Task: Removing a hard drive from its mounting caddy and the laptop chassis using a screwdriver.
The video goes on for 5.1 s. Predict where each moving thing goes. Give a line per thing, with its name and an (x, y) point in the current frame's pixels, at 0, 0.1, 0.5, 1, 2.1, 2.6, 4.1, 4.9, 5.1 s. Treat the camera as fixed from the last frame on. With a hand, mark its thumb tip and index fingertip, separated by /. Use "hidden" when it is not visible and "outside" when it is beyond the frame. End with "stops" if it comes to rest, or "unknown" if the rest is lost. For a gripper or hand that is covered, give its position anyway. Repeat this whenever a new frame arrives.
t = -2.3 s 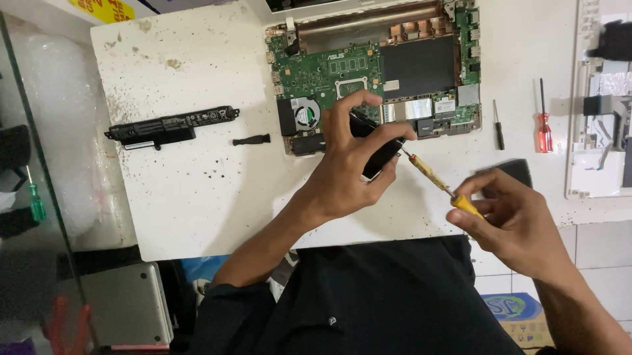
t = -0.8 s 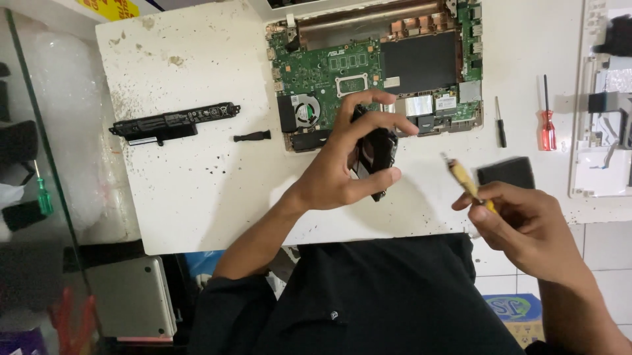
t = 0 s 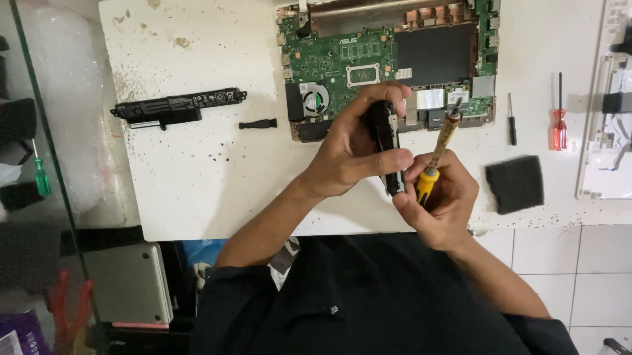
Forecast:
black hard drive in caddy: (387, 146) (386, 146) (389, 150) (392, 150) (382, 121) (384, 118) (382, 143) (380, 140) (388, 128)
yellow-handled screwdriver: (433, 166) (433, 165) (438, 167) (442, 166) (426, 139) (420, 135) (487, 154) (442, 157) (454, 154)
left hand: (406, 158)/(402, 111) (408, 157)/(398, 113) (404, 158)/(408, 109) (406, 161)/(406, 107) (382, 114)/(384, 68) (374, 106)/(383, 63) (398, 136)/(391, 94) (395, 136)/(382, 78) (386, 131)/(375, 64)
right hand: (398, 192)/(411, 178) (399, 189)/(410, 177) (404, 197)/(412, 179) (409, 194)/(416, 178) (418, 163)/(410, 152) (425, 159)/(406, 145) (471, 161)/(451, 151) (408, 183)/(406, 158) (403, 160)/(420, 142)

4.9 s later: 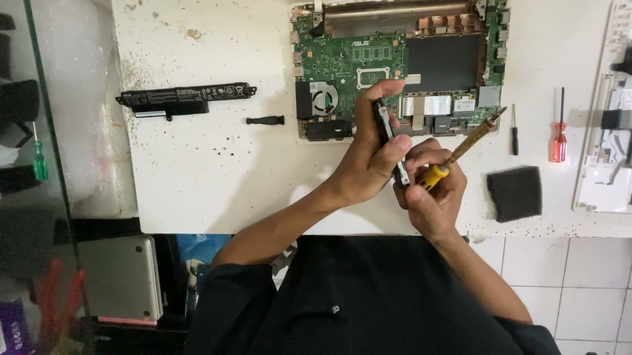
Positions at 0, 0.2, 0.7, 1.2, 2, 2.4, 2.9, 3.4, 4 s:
black hard drive in caddy: (390, 141) (399, 130) (431, 111) (403, 126) (391, 130) (390, 130) (394, 132) (406, 98) (407, 97)
yellow-handled screwdriver: (449, 161) (461, 159) (495, 110) (451, 113) (432, 110) (428, 111) (434, 109) (483, 143) (467, 135)
left hand: (407, 137)/(395, 81) (399, 132)/(390, 67) (392, 122)/(395, 68) (401, 162)/(379, 67) (394, 152)/(363, 94) (393, 151)/(365, 94) (392, 159)/(368, 78) (354, 120)/(387, 95) (368, 139)/(393, 85)
right hand: (415, 185)/(413, 161) (410, 163)/(427, 146) (477, 122)/(479, 142) (461, 119)/(431, 119) (445, 116)/(414, 119) (443, 116)/(411, 118) (446, 120)/(420, 124) (430, 145)/(435, 155) (418, 141)/(422, 143)

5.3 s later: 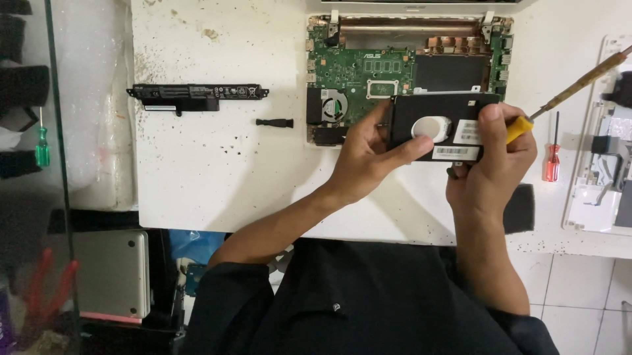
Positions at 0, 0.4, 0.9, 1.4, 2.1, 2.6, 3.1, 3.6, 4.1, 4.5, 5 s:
black hard drive in caddy: (442, 127) (415, 120) (309, 85) (162, 213) (158, 215) (198, 193) (283, 162) (351, 135) (375, 124) (344, 112) (367, 127)
yellow-handled screwdriver: (534, 116) (505, 128) (434, 140) (268, 115) (240, 123) (296, 147) (400, 143) (468, 138) (491, 138) (526, 156) (521, 192)
left hand: (426, 146)/(421, 114) (400, 136)/(382, 104) (271, 85)/(295, 51) (115, 214)/(127, 211) (129, 213)/(120, 202) (209, 186)/(204, 170) (303, 153)/(292, 144) (367, 129)/(366, 121) (393, 125)/(395, 117) (376, 131)/(320, 64) (380, 164)/(358, 75)
right hand: (490, 106)/(488, 121) (465, 124)/(474, 126) (452, 142)/(394, 147) (289, 91)/(248, 100) (258, 105)/(220, 114) (307, 129)/(284, 134) (406, 119)/(393, 123) (484, 120)/(472, 117) (510, 127)/(509, 137) (542, 172)/(534, 149) (540, 212)/(551, 173)

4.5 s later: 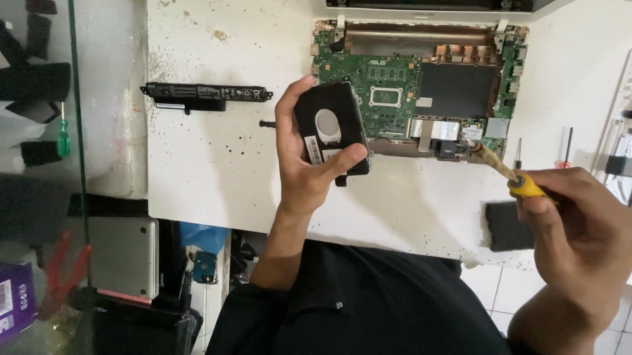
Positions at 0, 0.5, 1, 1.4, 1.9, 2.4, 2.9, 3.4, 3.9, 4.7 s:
black hard drive in caddy: (332, 130) (352, 147) (353, 154) (352, 151) (357, 146) (363, 149) (367, 145) (369, 146) (372, 147) (371, 155)
yellow-handled screwdriver: (517, 181) (514, 215) (500, 215) (493, 210) (477, 202) (468, 197) (463, 199) (459, 205) (446, 204) (432, 224)
left hand: (362, 151)/(311, 83) (363, 185)/(346, 95) (369, 196)/(354, 106) (377, 195)/(354, 106) (384, 181)/(362, 106) (382, 180)/(370, 111) (387, 171)/(376, 109) (387, 173)/(380, 112) (388, 174)/(385, 115) (386, 189)/(393, 130)
right hand: (531, 200)/(527, 175) (533, 237)/(545, 200) (526, 230)/(514, 209) (518, 225)/(518, 210) (510, 226)/(523, 195) (493, 205)/(493, 189) (477, 223)/(475, 200) (465, 229)/(477, 204) (449, 223)/(447, 202) (424, 239)/(417, 218)

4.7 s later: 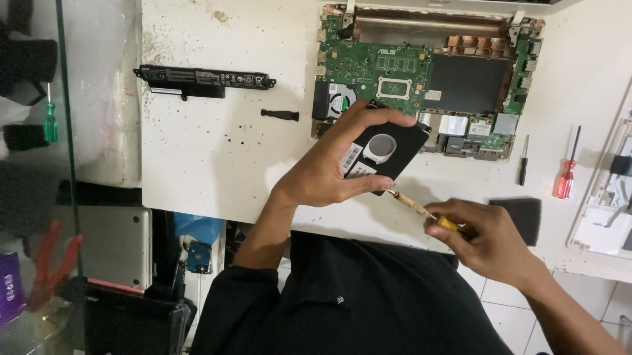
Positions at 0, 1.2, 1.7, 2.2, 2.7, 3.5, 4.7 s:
black hard drive in caddy: (383, 148) (390, 156) (375, 134) (415, 130) (431, 122) (442, 119) (480, 85)
yellow-handled screwdriver: (438, 220) (435, 230) (420, 227) (390, 217) (391, 217) (398, 224) (398, 224)
left hand: (398, 183)/(407, 122) (401, 195)/(418, 131) (382, 144)/(380, 81) (425, 119)/(397, 90) (422, 111)/(429, 78) (420, 117)/(419, 81) (413, 104)/(420, 83)
right hand: (429, 235)/(422, 213) (428, 241)/(408, 231) (415, 240)/(406, 218) (393, 220)/(386, 214) (384, 218)/(387, 217) (485, 154)/(493, 139) (506, 89)/(520, 78)

